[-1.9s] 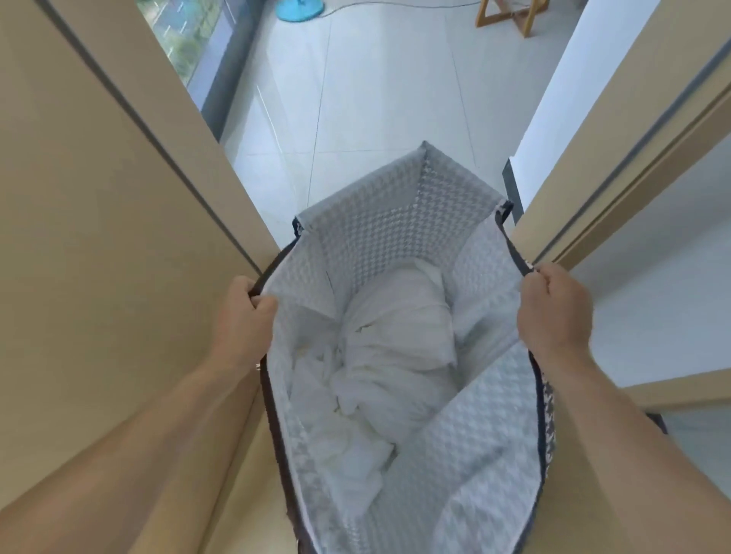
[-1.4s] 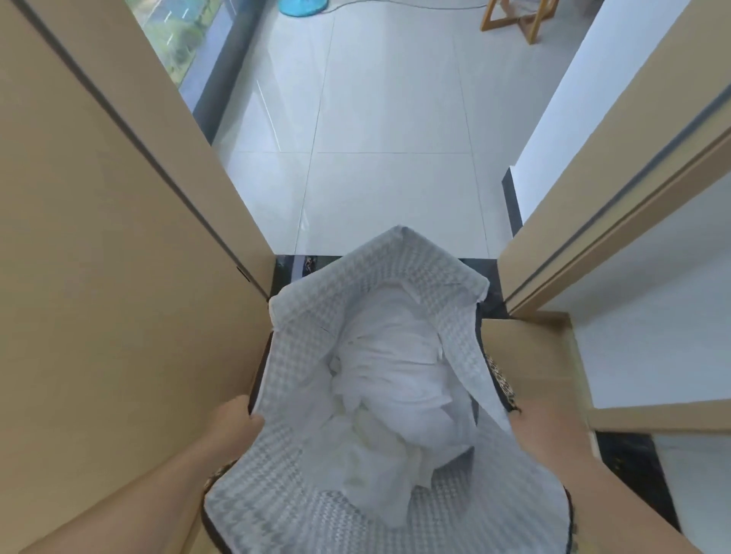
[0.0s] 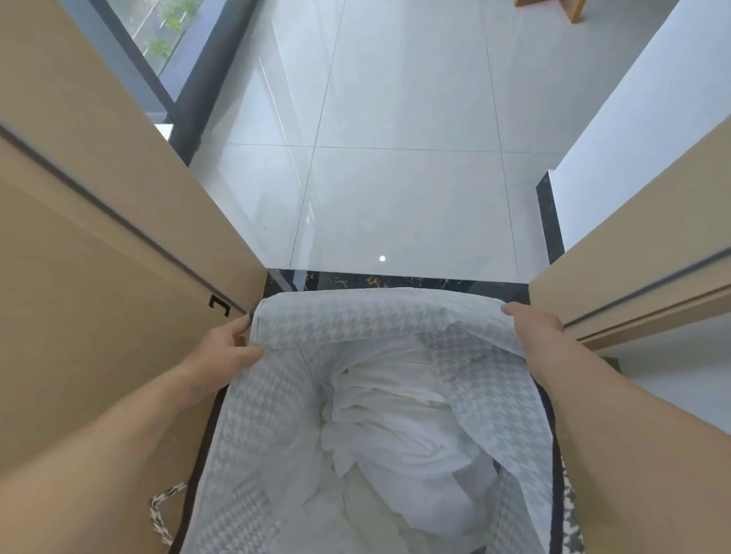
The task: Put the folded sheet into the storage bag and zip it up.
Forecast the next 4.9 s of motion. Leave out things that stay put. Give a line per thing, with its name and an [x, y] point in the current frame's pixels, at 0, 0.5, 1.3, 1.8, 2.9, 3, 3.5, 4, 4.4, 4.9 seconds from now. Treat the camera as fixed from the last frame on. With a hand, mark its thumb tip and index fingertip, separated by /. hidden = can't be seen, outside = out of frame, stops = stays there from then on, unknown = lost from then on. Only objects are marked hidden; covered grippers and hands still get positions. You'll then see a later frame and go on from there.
houndstooth storage bag: [377, 428] [368, 428] [394, 449] [396, 474] [365, 524] [365, 524] [365, 524] [365, 524] [405, 494] [427, 508]
left hand: [264, 353]/[272, 318] [249, 353]/[255, 316] [110, 408]/[157, 378] outside outside outside outside [138, 465]/[128, 433] [198, 395]/[198, 399] [250, 385]/[231, 383]
right hand: [502, 304]/[520, 316] [473, 328]/[486, 308] [535, 418]/[543, 385] outside/[677, 464] unknown

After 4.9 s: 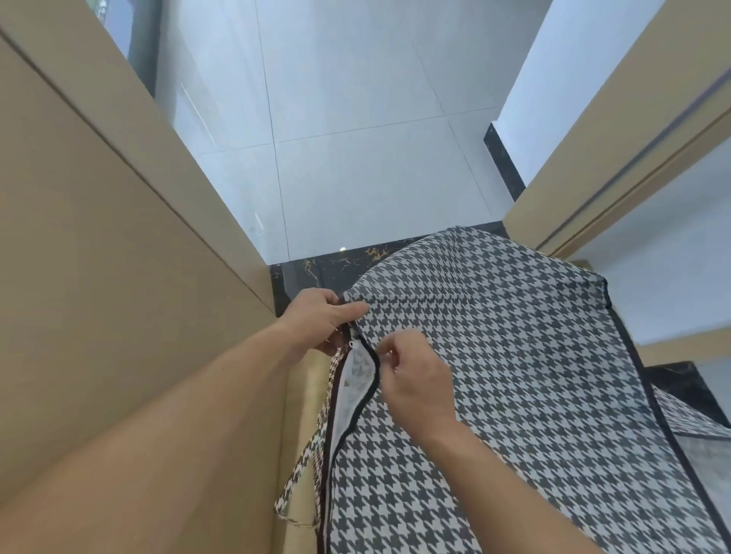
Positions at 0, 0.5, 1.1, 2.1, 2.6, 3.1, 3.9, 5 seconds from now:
houndstooth storage bag: [503, 394] [497, 392] [483, 395] [482, 380] [454, 382] [432, 382] [427, 376] [431, 391]
left hand: [371, 309]/[349, 317] [359, 298]/[343, 311] [312, 286]/[309, 297] [378, 435]/[355, 468] [333, 448]/[328, 475] [384, 539]/outside outside outside
right hand: [380, 355]/[376, 351] [342, 327]/[343, 356] [333, 421]/[343, 419] [393, 485]/[396, 495] [436, 544]/outside outside outside outside

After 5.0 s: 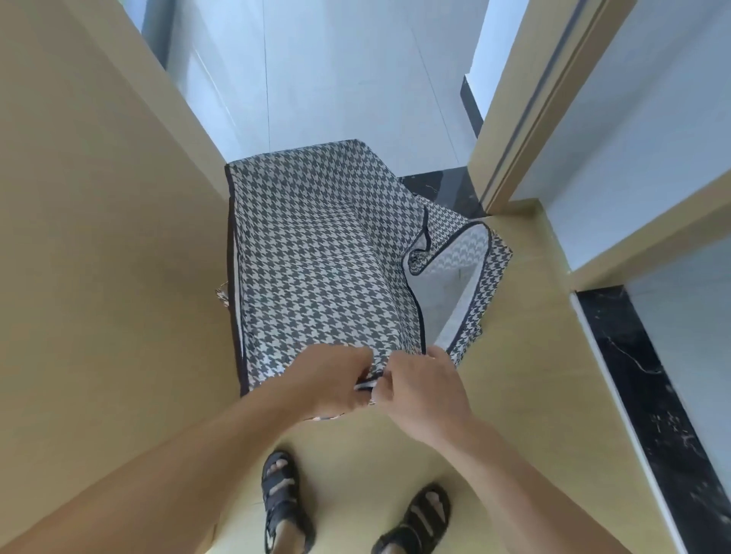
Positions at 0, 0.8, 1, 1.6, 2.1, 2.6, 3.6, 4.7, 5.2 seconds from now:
houndstooth storage bag: [348, 268] [343, 269] [336, 267] [325, 259] [343, 265] [346, 272] [333, 287] [345, 267] [338, 256]
left hand: [371, 392]/[359, 375] [369, 383]/[349, 378] [364, 387]/[344, 387] [352, 394]/[340, 391] [371, 367]/[366, 362] [375, 367]/[361, 378] [337, 383]/[324, 386] [454, 341]/[445, 341] [423, 355]/[428, 348]
right hand: [381, 368]/[393, 376] [388, 352]/[393, 364] [377, 326]/[365, 331] [423, 260]/[451, 232] [408, 343]/[409, 351] [382, 356]/[407, 350] [459, 324]/[458, 336] [453, 303]/[470, 323] [421, 299]/[423, 317]

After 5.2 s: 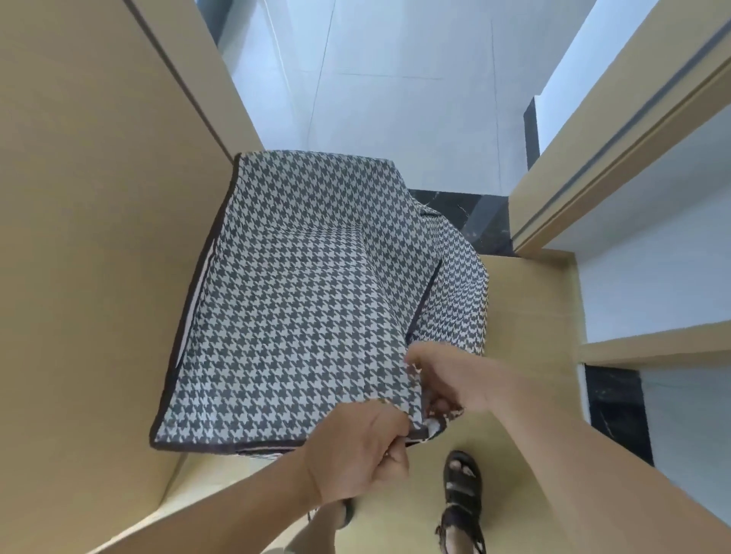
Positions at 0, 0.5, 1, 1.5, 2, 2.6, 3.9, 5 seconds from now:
houndstooth storage bag: [326, 303] [348, 321] [344, 343] [365, 337] [360, 329] [364, 334] [372, 334] [405, 356]
left hand: [383, 447]/[390, 443] [408, 483]/[414, 483] [405, 491]/[408, 489] [413, 414]/[413, 413] [421, 415]/[426, 419] [421, 424]/[428, 433] [451, 415]/[442, 418] [471, 432]/[464, 442]
right hand: [403, 372]/[400, 391] [385, 394]/[377, 427] [408, 377]/[408, 373] [533, 339]/[545, 338] [443, 415]/[437, 398] [433, 411]/[434, 411] [488, 416]/[480, 414] [484, 470]/[473, 466]

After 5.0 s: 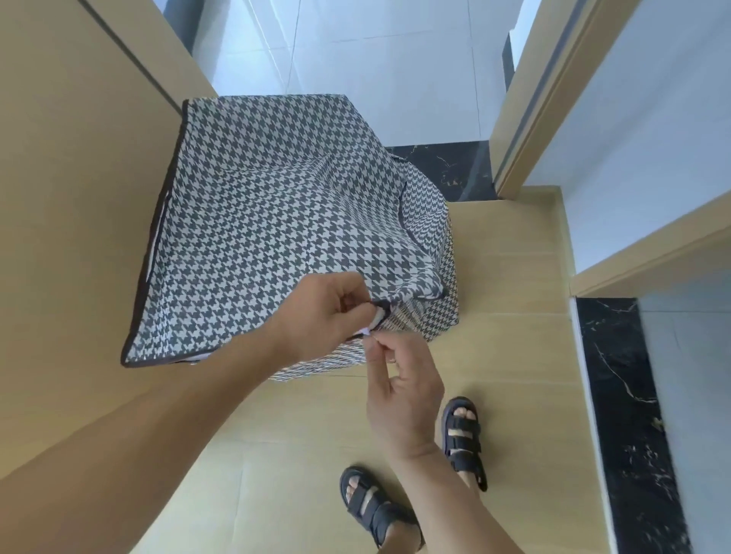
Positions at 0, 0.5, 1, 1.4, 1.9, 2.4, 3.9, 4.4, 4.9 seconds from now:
houndstooth storage bag: [291, 234] [290, 232] [282, 233] [286, 230] [296, 228] [300, 226] [313, 213] [311, 215] [291, 204]
left hand: [372, 308]/[362, 315] [372, 302]/[367, 299] [347, 296]/[343, 293] [357, 289]/[366, 277] [365, 285]/[376, 274] [381, 294]/[391, 284] [384, 314]/[391, 295] [374, 316]/[378, 313] [428, 274]/[404, 257]
right hand: [378, 335]/[374, 338] [420, 303]/[401, 275] [378, 325]/[350, 300] [413, 309]/[426, 302] [450, 289]/[462, 294] [430, 297]/[451, 279] [389, 297]/[393, 301] [410, 296]/[411, 310] [441, 238]/[437, 238]

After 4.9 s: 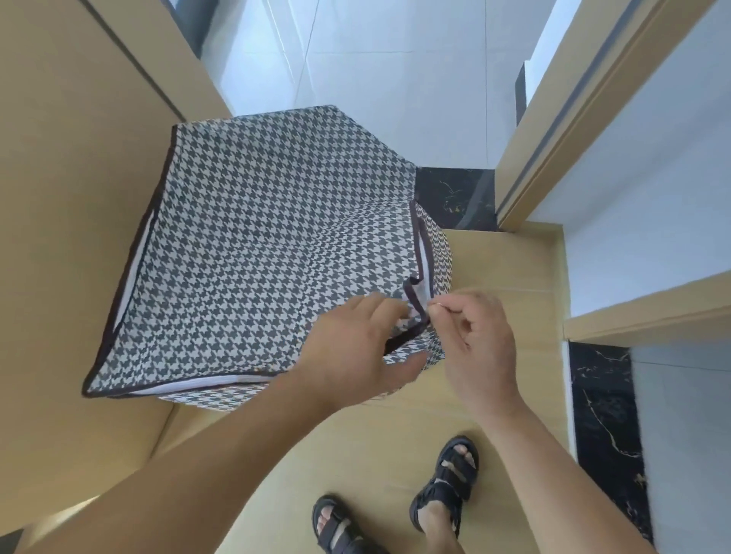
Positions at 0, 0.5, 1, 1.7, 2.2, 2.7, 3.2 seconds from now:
houndstooth storage bag: [280, 257] [304, 223] [290, 198] [319, 175] [300, 225] [319, 186] [328, 223]
left hand: [420, 349]/[396, 323] [449, 252]/[419, 276] [431, 175]/[405, 209] [413, 124]/[407, 152] [186, 214]/[155, 220] [148, 126]/[155, 155] [189, 191]/[184, 197]
right hand: [437, 305]/[432, 305] [428, 229]/[427, 230] [411, 129]/[408, 128] [430, 68]/[430, 71] [415, 158]/[438, 169] [506, 122]/[505, 148] [483, 176]/[483, 186]

